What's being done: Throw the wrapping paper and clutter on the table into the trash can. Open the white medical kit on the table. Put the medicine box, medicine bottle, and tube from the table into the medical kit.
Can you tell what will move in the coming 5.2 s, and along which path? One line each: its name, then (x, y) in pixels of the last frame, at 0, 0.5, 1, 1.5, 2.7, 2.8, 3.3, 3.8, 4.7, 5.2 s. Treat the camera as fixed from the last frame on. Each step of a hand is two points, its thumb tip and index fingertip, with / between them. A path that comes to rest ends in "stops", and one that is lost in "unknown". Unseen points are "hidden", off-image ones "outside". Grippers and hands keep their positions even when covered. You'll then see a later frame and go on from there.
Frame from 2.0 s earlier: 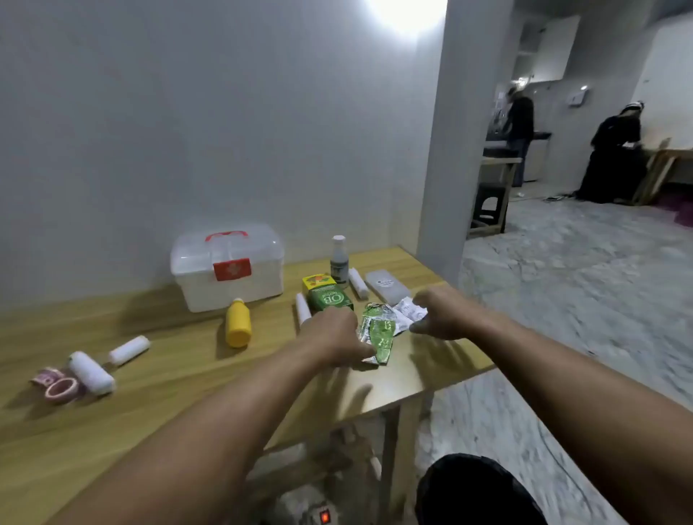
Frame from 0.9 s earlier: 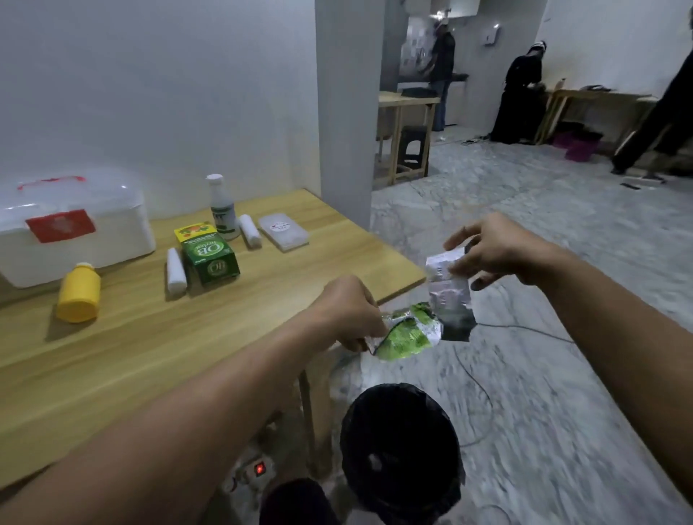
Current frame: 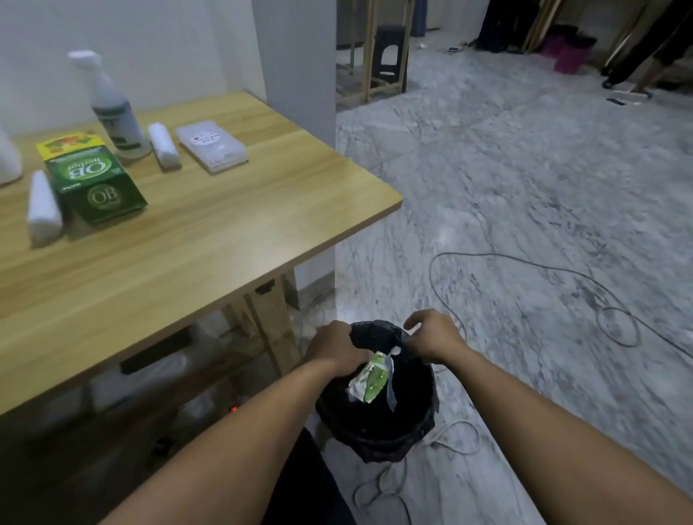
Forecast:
green foil wrapper: (370, 378) (364, 428) hidden hidden hidden hidden hidden hidden hidden hidden
silver foil wrapper: (391, 379) (350, 436) hidden hidden hidden hidden hidden hidden hidden hidden
white medical kit with red latch: (7, 158) (7, 158) (7, 158) (7, 158) outside outside outside outside outside outside
left hand: (374, 352)/(355, 350) (392, 310)/(366, 298) (138, 195)/(127, 188) outside outside outside outside outside outside outside
right hand: (407, 339)/(403, 332) (404, 276)/(399, 262) (212, 162)/(216, 140) outside outside outside outside outside outside (30, 182)/(67, 153)

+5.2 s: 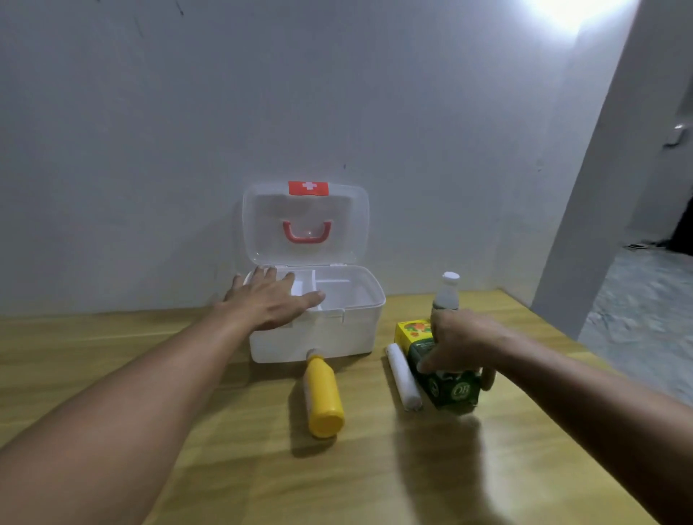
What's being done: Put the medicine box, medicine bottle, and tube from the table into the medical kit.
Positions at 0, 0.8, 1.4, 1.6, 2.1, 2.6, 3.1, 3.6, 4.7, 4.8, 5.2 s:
green and yellow medicine box: (437, 366) (341, 299) (328, 302) (328, 302) (328, 302) (328, 302) hidden hidden hidden hidden hidden
flat translucent plastic case: (494, 344) (494, 344) (494, 344) (494, 344) (512, 340) (374, 261) (328, 294) (327, 299) hidden hidden hidden
white bottle with green label: (446, 297) (446, 297) (446, 297) (446, 297) (446, 297) (446, 297) (446, 297) (437, 308) (335, 290) stops
left hand: (320, 292)/(290, 268) (297, 292)/(285, 270) (308, 279)/(300, 256) (319, 285)/(310, 266) (314, 282)/(312, 266) (312, 281)/(312, 266) (312, 281)/(310, 265) (312, 282)/(311, 266) (309, 281)/(309, 264) stops
right hand: (423, 368)/(440, 348) (326, 306)/(326, 289) (405, 256)/(403, 258) (443, 282)/(448, 271) (502, 367)/(517, 349) (394, 280)/(374, 254) (322, 307)/(327, 288) (423, 284)/(434, 272) (327, 295)/(326, 273) (324, 294)/(323, 272) (331, 291)/(343, 286)

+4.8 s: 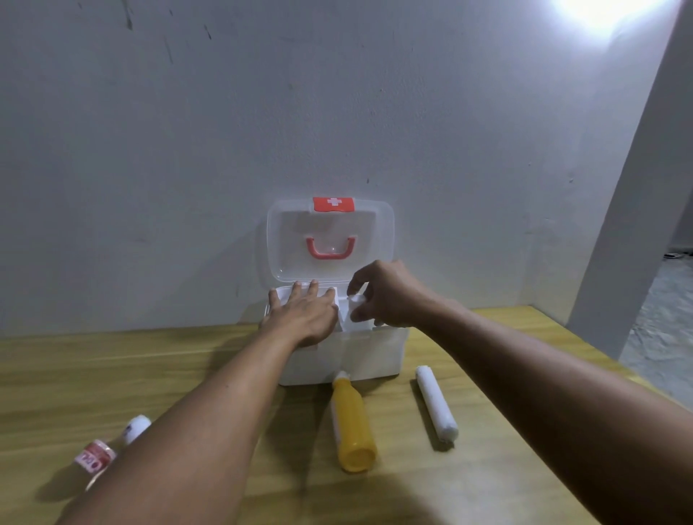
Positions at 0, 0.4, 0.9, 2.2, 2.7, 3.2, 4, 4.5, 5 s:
yellow bottle: (352, 424) (352, 424) (400, 399) (386, 312) stops
long white tube roll: (436, 404) (436, 404) (436, 404) (443, 406) (491, 366) (408, 266) (381, 293) hidden hidden
white tube roll: (507, 361) (507, 361) (507, 361) (507, 361) (509, 374) (424, 255) (393, 292) hidden hidden
left hand: (332, 299)/(332, 281) (329, 302)/(331, 282) (328, 302)/(331, 282) (330, 307)/(333, 281) (329, 303)/(333, 282) (326, 304)/(333, 281) (328, 301)/(333, 282) (312, 280)/(318, 261) (203, 355)/(212, 341)
right hand: (350, 313)/(348, 290) (358, 310)/(371, 306) (384, 392)/(387, 353) (422, 391)/(433, 374) (468, 350)/(469, 341) (396, 232)/(408, 217) (361, 290)/(379, 281) (358, 319)/(367, 281) (344, 342)/(355, 288)

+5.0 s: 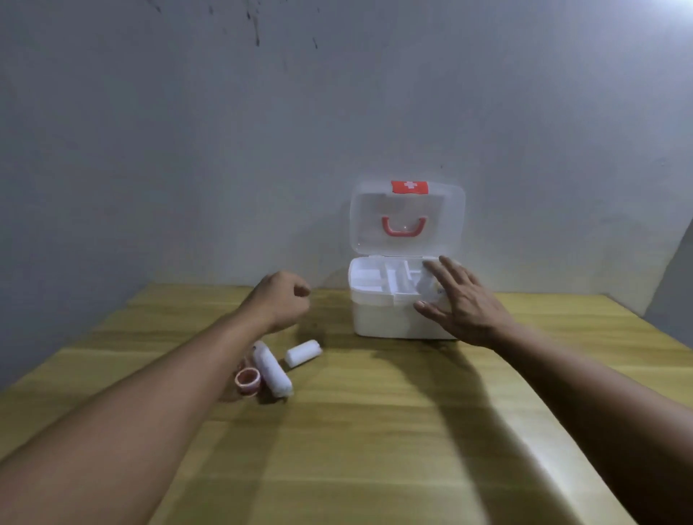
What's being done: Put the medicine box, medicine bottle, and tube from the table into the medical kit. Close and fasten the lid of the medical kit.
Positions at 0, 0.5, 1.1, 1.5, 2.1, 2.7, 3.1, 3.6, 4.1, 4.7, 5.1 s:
large white gauze roll: (272, 370) (280, 371) (319, 351) (353, 266) (387, 252) (398, 279) stops
small white gauze roll: (303, 353) (303, 353) (325, 333) (356, 252) hidden hidden (373, 269) stops
pair of red and white tape rolls: (247, 378) (247, 378) (247, 378) (247, 378) (247, 378) (247, 378) (247, 378) (249, 374) (383, 275) (384, 283) (384, 283)
left hand: (305, 301)/(310, 293) (267, 361)/(286, 330) (321, 360)/(334, 348) (343, 274)/(360, 257) (380, 263)/(384, 247) (395, 263)/(383, 267) (312, 304)/(298, 295) (274, 375)/(273, 365) (400, 280)/(390, 269) (380, 279)/(379, 259) (390, 279)/(377, 265)
right hand: (415, 303)/(426, 260) (414, 308)/(425, 261) (413, 307)/(425, 261) (413, 307)/(425, 262) (412, 304)/(425, 261) (412, 304)/(425, 260) (413, 310)/(425, 262) (412, 310)/(426, 263) (412, 308)/(426, 261) (416, 301)/(427, 255) (421, 204)/(423, 174)

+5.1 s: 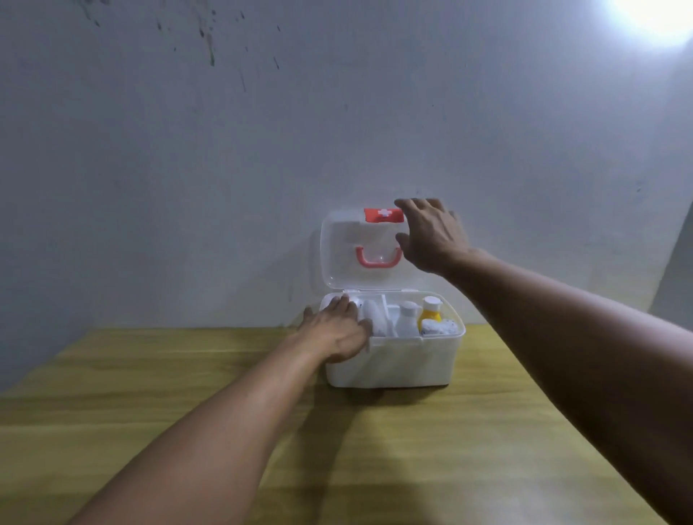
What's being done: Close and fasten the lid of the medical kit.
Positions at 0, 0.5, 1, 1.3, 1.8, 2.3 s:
white medical kit with red latch: (390, 317) (394, 326) (389, 336) (389, 336) (386, 331) (385, 324)
left hand: (366, 318)/(353, 301) (355, 305)/(342, 283) (387, 328)/(362, 285) (386, 345)/(361, 286) (382, 341)/(361, 282) (378, 337)/(349, 267)
right hand: (398, 234)/(398, 202) (404, 245)/(406, 249) (413, 343)/(412, 294) (411, 350)/(412, 290) (407, 343)/(409, 287) (407, 340)/(411, 274)

